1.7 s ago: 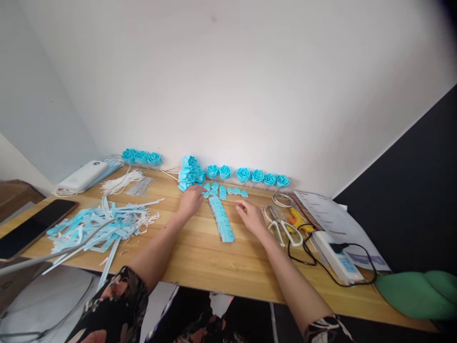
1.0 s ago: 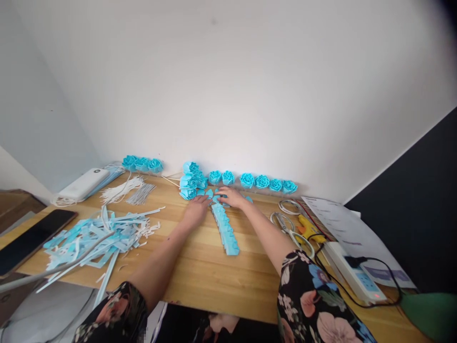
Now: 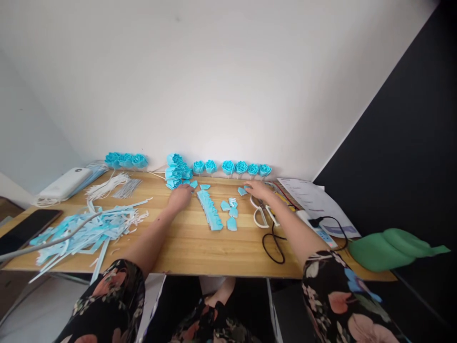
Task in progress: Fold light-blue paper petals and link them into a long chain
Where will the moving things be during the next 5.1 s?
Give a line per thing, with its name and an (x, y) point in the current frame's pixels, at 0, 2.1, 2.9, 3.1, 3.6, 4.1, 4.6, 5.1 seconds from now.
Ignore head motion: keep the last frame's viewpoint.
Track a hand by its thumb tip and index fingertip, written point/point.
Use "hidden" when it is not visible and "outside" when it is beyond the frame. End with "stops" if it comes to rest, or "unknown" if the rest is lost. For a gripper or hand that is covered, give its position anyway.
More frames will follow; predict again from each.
light-blue paper petal: (205, 187) (203, 186) (204, 186) (217, 180) (224, 210) (212, 194) (217, 191) (214, 195)
light-blue paper petal: (242, 191) (237, 229) stops
light-blue paper petal: (193, 184) (186, 189) (187, 203) (188, 221) stops
left hand: (189, 193)/(194, 192) (183, 190)/(189, 189) (188, 204)/(192, 203) (187, 210)/(193, 209) (201, 197)/(204, 196) (211, 193)/(210, 201) (216, 193)/(211, 199) (216, 199)/(208, 204)
right hand: (245, 188)/(241, 185) (209, 185)/(208, 186) (207, 183)/(208, 185) (220, 179)/(220, 182) (226, 205)/(228, 206) (218, 198)/(217, 197) (217, 193)/(221, 198) (216, 194)/(216, 198)

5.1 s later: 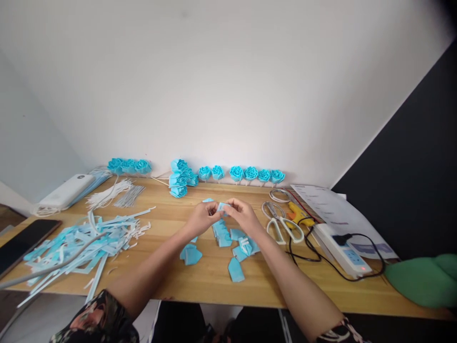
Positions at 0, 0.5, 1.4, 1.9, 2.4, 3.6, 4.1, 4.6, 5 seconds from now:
left hand: (225, 211)/(215, 217) (222, 209)/(214, 215) (221, 209)/(214, 214) (220, 211)/(219, 212) (221, 212)/(222, 212) (175, 206)/(176, 192) (223, 205)/(220, 210) (223, 205)/(219, 212) (213, 197)/(212, 203)

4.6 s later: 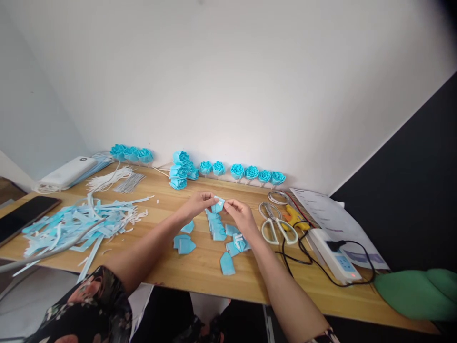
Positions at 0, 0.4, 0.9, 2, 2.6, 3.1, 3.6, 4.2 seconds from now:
left hand: (221, 199)/(216, 206) (212, 191)/(210, 196) (220, 204)/(220, 203) (154, 191)/(149, 200) (219, 199)/(216, 204) (218, 199)/(217, 202) (218, 205)/(219, 205) (206, 193)/(207, 197)

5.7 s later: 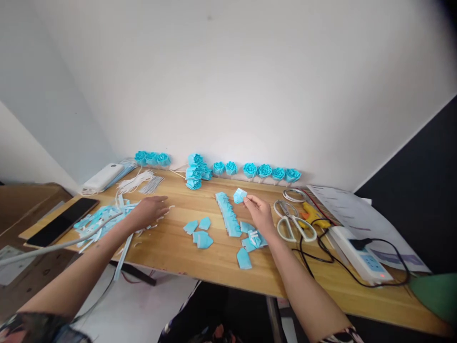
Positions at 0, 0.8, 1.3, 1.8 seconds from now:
light-blue paper petal: (240, 195) (233, 210) (236, 203) (238, 199)
left hand: (170, 207)/(169, 207) (234, 202)/(232, 207) (234, 196)/(233, 203) outside
right hand: (245, 199)/(243, 204) (238, 206)/(238, 213) (241, 204)/(238, 208) (245, 201)/(242, 205)

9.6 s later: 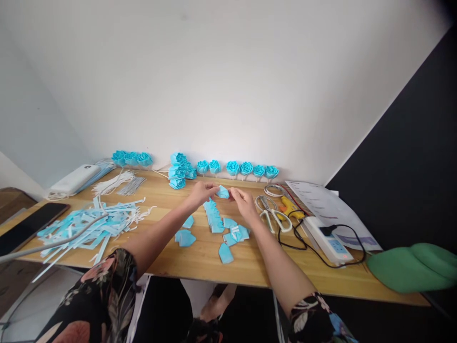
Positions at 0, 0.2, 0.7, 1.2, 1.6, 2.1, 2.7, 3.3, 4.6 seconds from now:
light-blue petal chain: (213, 213) (213, 213) (212, 212) (216, 211) (214, 212) (211, 184) (204, 188) (206, 190) (209, 190)
left hand: (220, 188)/(220, 192) (217, 183)/(218, 189) (201, 189)/(197, 195) (211, 184)/(210, 189) (213, 181)/(214, 186) (210, 193)/(215, 195) (201, 186)/(207, 189) (203, 187)/(209, 191) (210, 196)/(214, 185)
right hand: (232, 191)/(226, 195) (231, 192)/(228, 194) (232, 190)/(230, 191) (232, 190)/(228, 190) (222, 189)/(221, 191) (223, 166)/(223, 167) (219, 194)/(216, 195) (216, 198)/(217, 184) (218, 198)/(217, 182)

